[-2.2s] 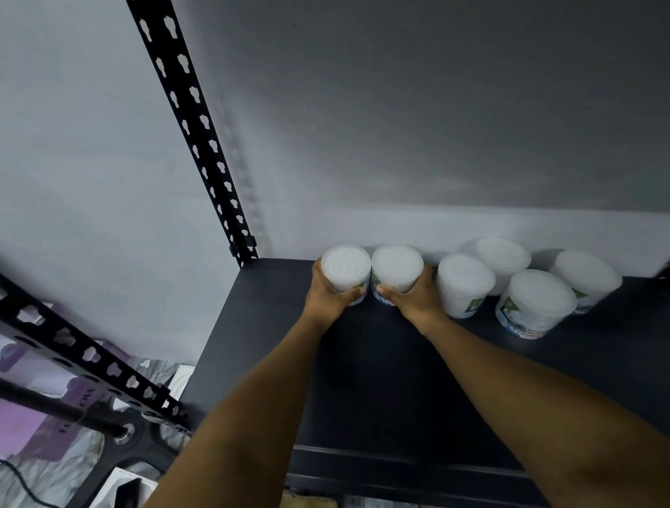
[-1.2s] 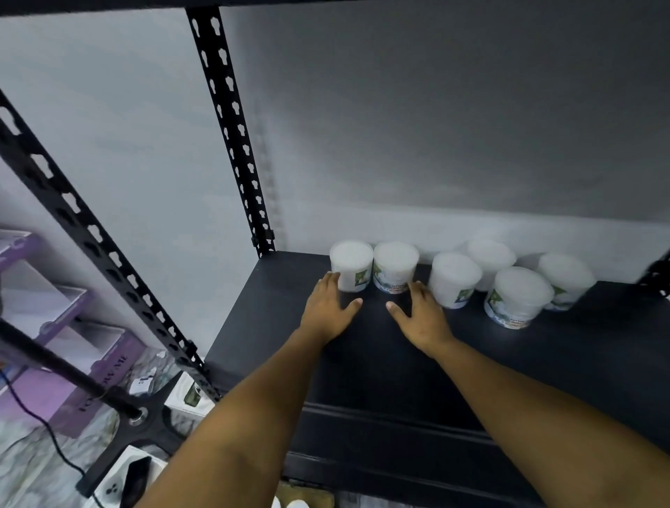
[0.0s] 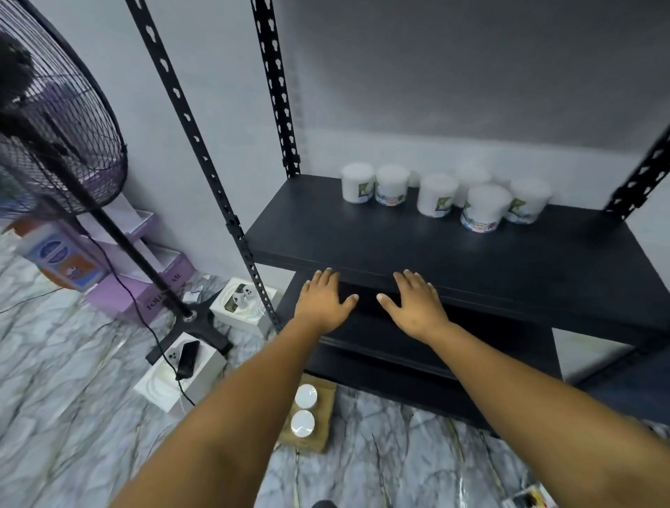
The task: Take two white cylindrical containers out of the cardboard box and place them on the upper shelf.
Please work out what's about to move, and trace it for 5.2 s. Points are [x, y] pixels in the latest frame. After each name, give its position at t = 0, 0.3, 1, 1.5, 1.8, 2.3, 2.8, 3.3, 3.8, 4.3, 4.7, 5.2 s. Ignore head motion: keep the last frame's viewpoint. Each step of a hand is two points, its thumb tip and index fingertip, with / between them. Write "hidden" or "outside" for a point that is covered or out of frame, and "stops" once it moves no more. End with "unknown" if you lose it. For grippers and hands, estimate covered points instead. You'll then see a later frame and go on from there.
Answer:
white cylindrical container: [303, 423] [303, 423] [303, 423] [303, 423] [303, 423] [303, 423] [303, 424] [290, 415] [285, 407] [283, 407] [283, 408] [277, 405]
left hand: [355, 293]/[335, 269] [325, 324]/[308, 300] [262, 368]/[250, 343] [282, 396]/[269, 381] [296, 412]/[283, 397] [303, 434]/[290, 412] [305, 437]/[295, 410] [298, 425]/[282, 404] [293, 413]/[278, 397] [294, 417]/[276, 398] [294, 416]/[275, 399] [287, 416]/[271, 397]
right hand: [380, 294]/[397, 271] [350, 325]/[368, 301] [283, 366]/[305, 343] [291, 388]/[302, 367] [300, 399]/[307, 380] [307, 411]/[311, 386] [305, 411]/[307, 381] [307, 408]/[312, 382] [303, 407]/[309, 383] stops

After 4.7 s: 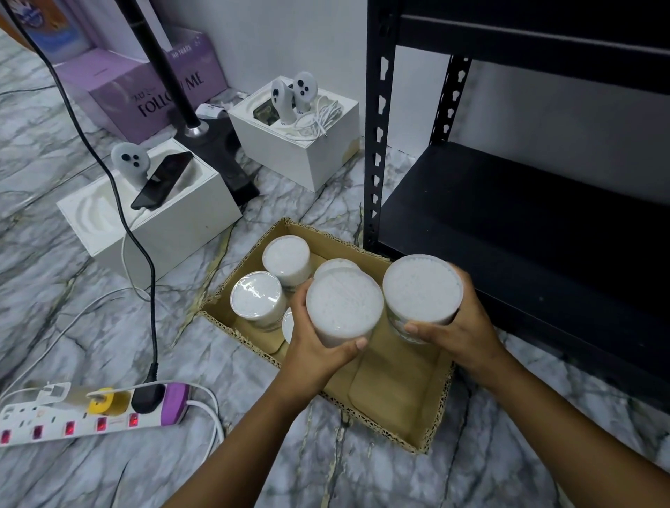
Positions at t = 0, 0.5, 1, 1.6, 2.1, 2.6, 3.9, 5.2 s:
white cylindrical container: [344, 307] [326, 284] hidden hidden hidden hidden hidden hidden
white cylindrical container: [422, 294] [431, 275] hidden hidden hidden hidden hidden hidden
left hand: [371, 340]/[321, 277] [357, 332]/[312, 261] unknown
right hand: [407, 331]/[431, 264] [407, 319]/[445, 240] unknown

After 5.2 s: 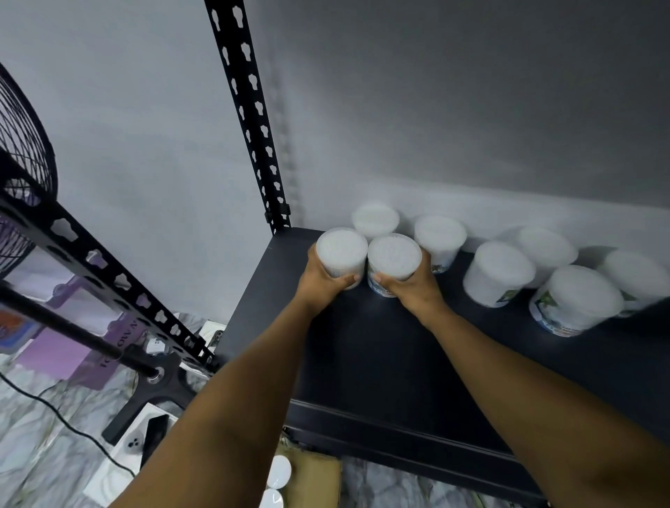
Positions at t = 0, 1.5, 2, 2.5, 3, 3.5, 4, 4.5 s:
left hand: [357, 277]/[325, 240] [335, 349]/[312, 305] [286, 505]/[262, 438] outside outside outside outside/[255, 501] outside/[257, 488]
right hand: [372, 279]/[403, 245] [384, 353]/[410, 315] outside/[369, 442] outside outside outside/[274, 493] [280, 499]/[275, 463] [284, 491]/[284, 455]

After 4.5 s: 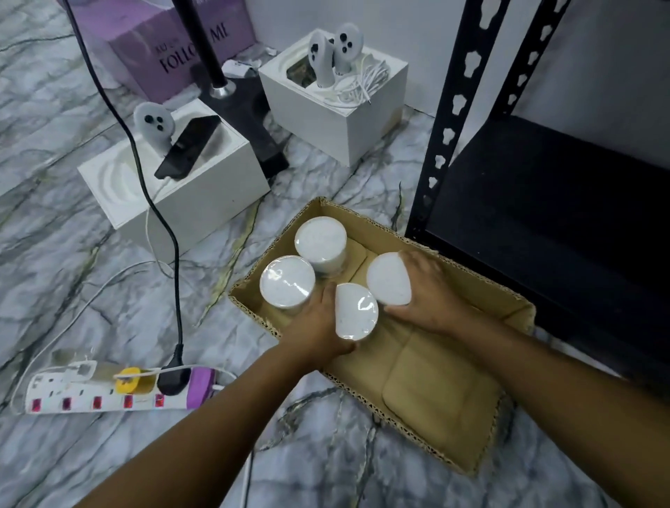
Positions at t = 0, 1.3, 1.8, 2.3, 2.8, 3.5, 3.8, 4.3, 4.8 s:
white cylindrical container: [354, 311] [350, 290] [349, 292] [341, 280] [325, 231] hidden hidden hidden hidden
white cylindrical container: [389, 280] [425, 277] [438, 279] [438, 278] [470, 234] hidden hidden hidden hidden
left hand: [359, 341]/[334, 274] [373, 331]/[330, 263] [374, 337]/[324, 256] [372, 322]/[325, 255] [368, 290]/[305, 200] unknown
right hand: [382, 308]/[400, 249] [410, 314]/[437, 244] [421, 321]/[448, 245] [417, 322]/[447, 242] [438, 301]/[490, 189] unknown

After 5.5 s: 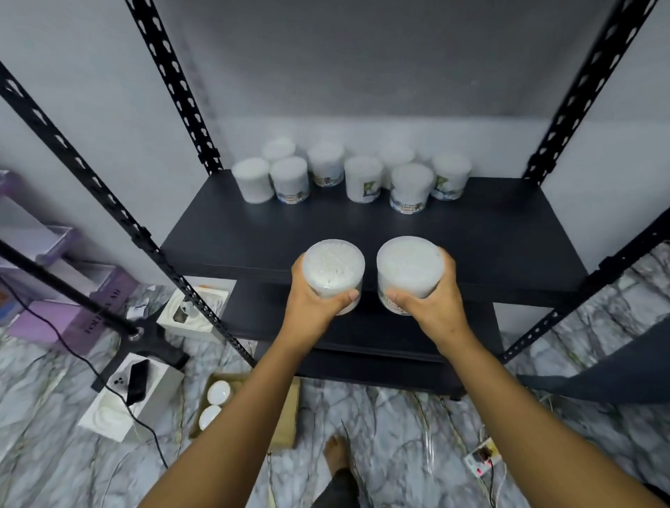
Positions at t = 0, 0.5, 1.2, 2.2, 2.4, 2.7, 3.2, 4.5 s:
white cylindrical container: [333, 271] [321, 228] [322, 198] [327, 183] stops
white cylindrical container: [409, 271] [375, 230] [372, 202] [374, 188] stops
left hand: [357, 291]/[317, 248] [338, 238]/[308, 210] [335, 209]/[312, 184] [339, 194]/[314, 173] [339, 194]/[315, 172] [337, 194]/[315, 170] [335, 207]/[318, 185] [194, 363]/[179, 341]
right hand: [386, 293]/[426, 245] [356, 243]/[386, 210] [351, 212]/[383, 187] [355, 197]/[378, 175] [353, 197]/[377, 176] [353, 196]/[377, 175] [362, 214]/[387, 192] [224, 355]/[245, 323]

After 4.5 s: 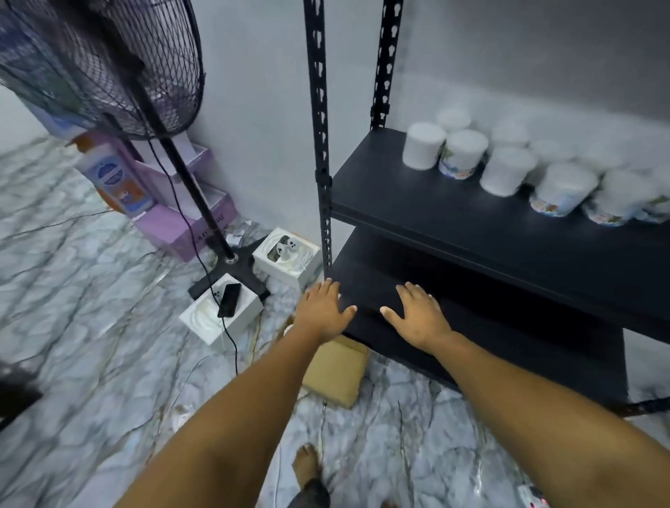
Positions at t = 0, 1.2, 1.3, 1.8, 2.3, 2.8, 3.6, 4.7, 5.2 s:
white cylindrical container: hidden [285, 353] [286, 354] [288, 352] [293, 351] [296, 350] [291, 347] [275, 332] [261, 312]
white cylindrical container: hidden [292, 336] [292, 337] [297, 337] [314, 344] [317, 343] [313, 340] [310, 326] [313, 298]
left hand: [354, 304]/[336, 279] [291, 360]/[279, 343] [293, 362]/[281, 344] [292, 360]/[280, 342] [293, 364]/[284, 339] [295, 362]/[288, 342] [301, 358]/[285, 340] [287, 345]/[267, 323] [279, 330]/[253, 301]
right hand: [384, 306]/[400, 283] [293, 348]/[295, 324] [294, 349]/[294, 324] [297, 348]/[297, 327] [313, 357]/[316, 332] [313, 356]/[320, 335] [311, 353]/[316, 329] [304, 344]/[313, 312] [304, 322]/[318, 281]

